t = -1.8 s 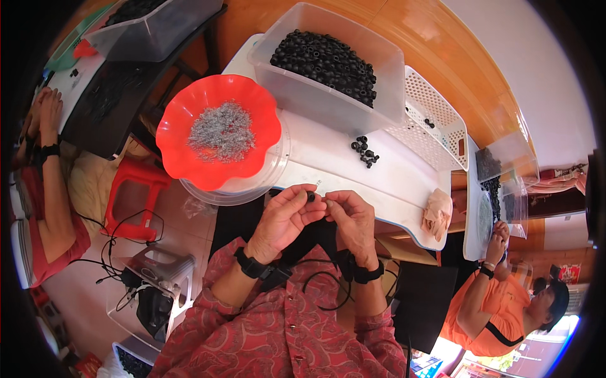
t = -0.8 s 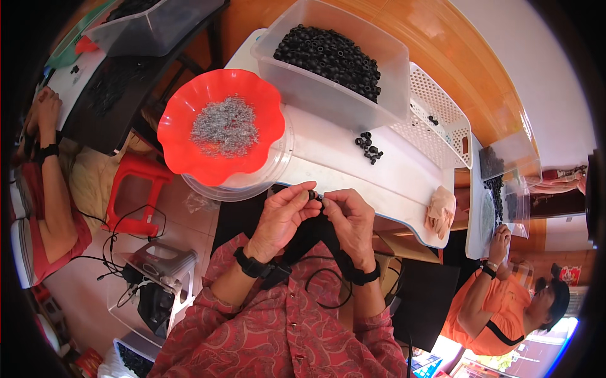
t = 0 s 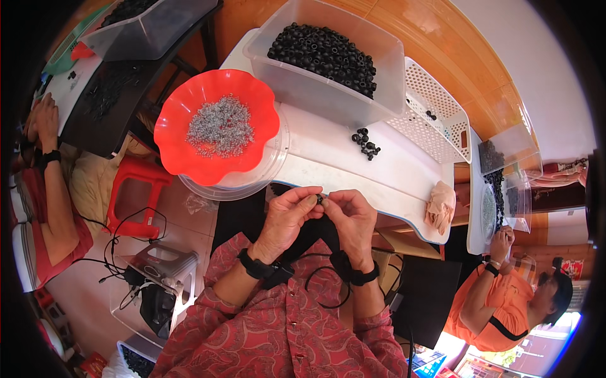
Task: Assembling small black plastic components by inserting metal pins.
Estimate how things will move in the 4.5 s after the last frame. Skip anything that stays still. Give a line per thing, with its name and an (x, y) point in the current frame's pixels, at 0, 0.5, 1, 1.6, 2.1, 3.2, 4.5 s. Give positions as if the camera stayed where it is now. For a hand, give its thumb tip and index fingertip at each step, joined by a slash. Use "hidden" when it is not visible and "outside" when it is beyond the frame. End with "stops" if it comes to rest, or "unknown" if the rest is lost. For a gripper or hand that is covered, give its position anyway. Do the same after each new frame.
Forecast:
black plastic ring housing: (319, 199) (319, 200) (318, 203) (321, 202) (325, 202) (332, 205) (330, 210)
small black plastic insert: hidden hidden hidden (372, 161) (337, 190) (336, 207) (333, 212)
right hand: (327, 201)/(331, 196) (326, 204)/(330, 198) (351, 182)/(352, 181) (371, 164)/(375, 162) (337, 194)/(337, 182) (336, 213)/(339, 203) (334, 218)/(337, 209)

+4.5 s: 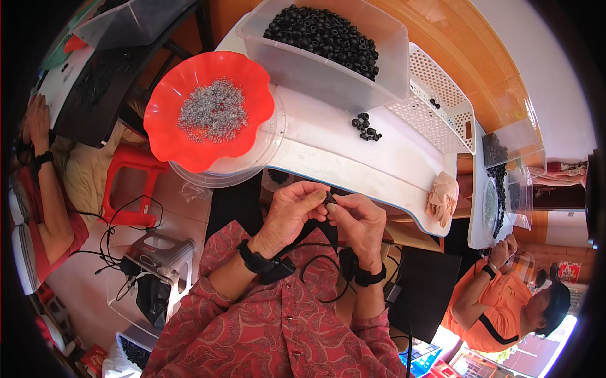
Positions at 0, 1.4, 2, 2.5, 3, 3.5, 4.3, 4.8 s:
black plastic ring housing: (328, 198) (323, 201) (322, 211) (323, 206) (325, 208) (326, 212) (322, 211) (323, 206)
small black plastic insert: (330, 200) (324, 203) (323, 213) (324, 212) (325, 212) (326, 212) (323, 212) (324, 208)
left hand: (319, 192)/(327, 188) (318, 195)/(323, 191) (319, 201)/(317, 189) (320, 200)/(317, 194) (322, 203)/(329, 193) (328, 235)/(337, 197) (318, 199)/(323, 190) (318, 200)/(320, 197)
right hand: (332, 207)/(335, 198) (327, 210)/(331, 206) (321, 222)/(323, 197) (318, 217)/(322, 197) (318, 216)/(322, 203) (321, 219)/(331, 214) (321, 219)/(325, 200) (323, 217)/(332, 209)

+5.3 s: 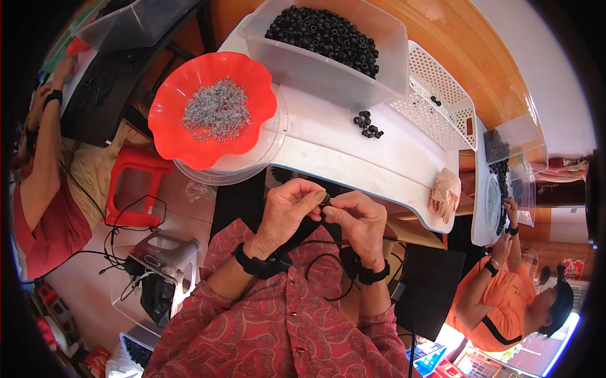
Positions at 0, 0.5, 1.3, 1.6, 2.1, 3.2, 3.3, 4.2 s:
black plastic ring housing: (325, 199) (322, 197) (322, 201) (322, 205) (322, 208) (327, 204) (327, 204) (360, 166)
small black plastic insert: (326, 201) (323, 199) hidden hidden hidden (327, 204) (327, 204) (360, 166)
left hand: (320, 194)/(322, 191) (316, 190)/(319, 188) (320, 194)/(321, 195) (320, 197)/(321, 197) (319, 198)/(316, 190) (328, 225)/(335, 188) (329, 224)/(334, 188) (322, 198)/(324, 173)
right hand: (328, 210)/(332, 204) (326, 207)/(330, 202) (325, 212)/(330, 206) (325, 214)/(330, 205) (321, 219)/(321, 193) (324, 212)/(328, 198) (323, 212)/(328, 198) (353, 175)/(357, 158)

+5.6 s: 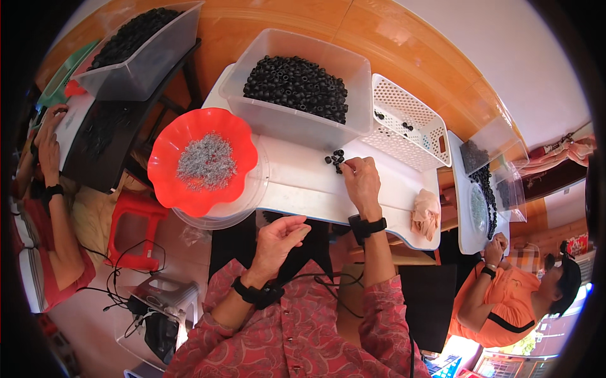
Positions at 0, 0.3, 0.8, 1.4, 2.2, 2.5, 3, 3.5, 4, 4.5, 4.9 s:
black plastic ring housing: (341, 167) hidden hidden hidden hidden (285, 215) (287, 215) (293, 220) (296, 221) (302, 228) (301, 225)
small metal pin: hidden hidden hidden hidden (241, 165) (267, 180) (289, 216) (295, 221) hidden hidden hidden
left hand: (302, 229)/(303, 218) (300, 220)/(302, 207) (301, 219)/(305, 212) (289, 219)/(293, 219) (290, 218)/(292, 212) (276, 213)/(284, 207) (275, 212)/(282, 207) (284, 218)/(290, 215) (286, 218)/(295, 215) (295, 224)/(304, 224) (292, 219)/(304, 217)
right hand: (345, 166)/(348, 165) (320, 202)/(320, 203) (308, 209)/(306, 221) (235, 176)/(239, 169) (248, 162)/(249, 160) (277, 180)/(277, 176) (297, 219)/(296, 213) (301, 224)/(303, 220) (302, 228)/(304, 223) (306, 229)/(308, 227) (345, 180)/(344, 175)

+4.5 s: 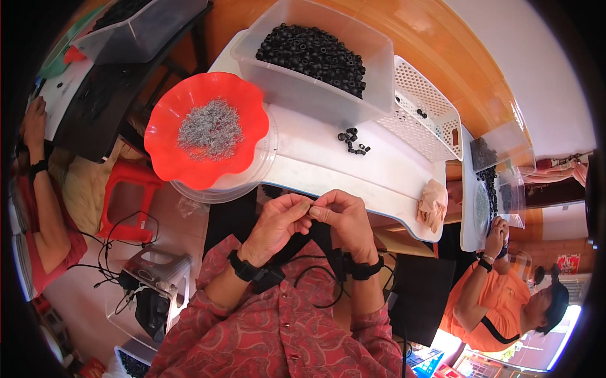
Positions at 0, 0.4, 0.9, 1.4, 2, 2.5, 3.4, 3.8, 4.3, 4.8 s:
black plastic ring housing: (310, 207) (308, 203) (307, 200) (303, 199) (296, 193) (298, 195) (304, 199) (304, 202) stops
small black plastic insert: hidden hidden hidden (340, 158) (314, 188) (307, 196) (308, 201) (306, 204) stops
left hand: (302, 202)/(312, 203) (300, 196)/(312, 195) (297, 194)/(310, 193) (295, 193)/(306, 190) (287, 188)/(299, 185) (288, 188)/(302, 185) (293, 193)/(304, 189) (296, 196)/(303, 193) stops
right hand: (314, 208)/(316, 206) (358, 160)/(357, 155) (355, 158)/(357, 156) (345, 163)/(347, 157) (319, 192)/(316, 183) (311, 203)/(313, 196) (311, 204)/(316, 198) (312, 206)/(315, 199) (314, 211)/(314, 205) (309, 210)/(309, 202)

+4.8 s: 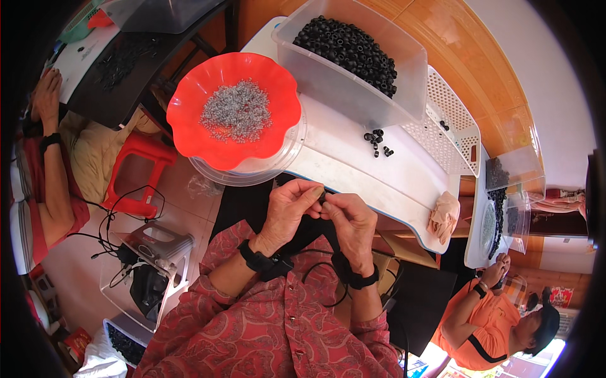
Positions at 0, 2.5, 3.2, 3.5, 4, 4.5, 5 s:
black plastic ring housing: (322, 198) (317, 210) (325, 208) (328, 211) (332, 215) (327, 210) hidden
small black plastic insert: (323, 200) (317, 211) (325, 208) (328, 211) (332, 215) hidden hidden
left hand: (318, 189)/(322, 188) (316, 200)/(314, 191) (324, 210)/(329, 187) (331, 238)/(338, 192) (335, 238)/(342, 194) (326, 213)/(334, 196) (326, 218)/(332, 201)
right hand: (327, 205)/(328, 197) (319, 222)/(317, 202) (320, 219)/(326, 200) (326, 221)/(333, 203) (327, 226)/(336, 207) (329, 224)/(336, 206) (328, 232)/(335, 211)

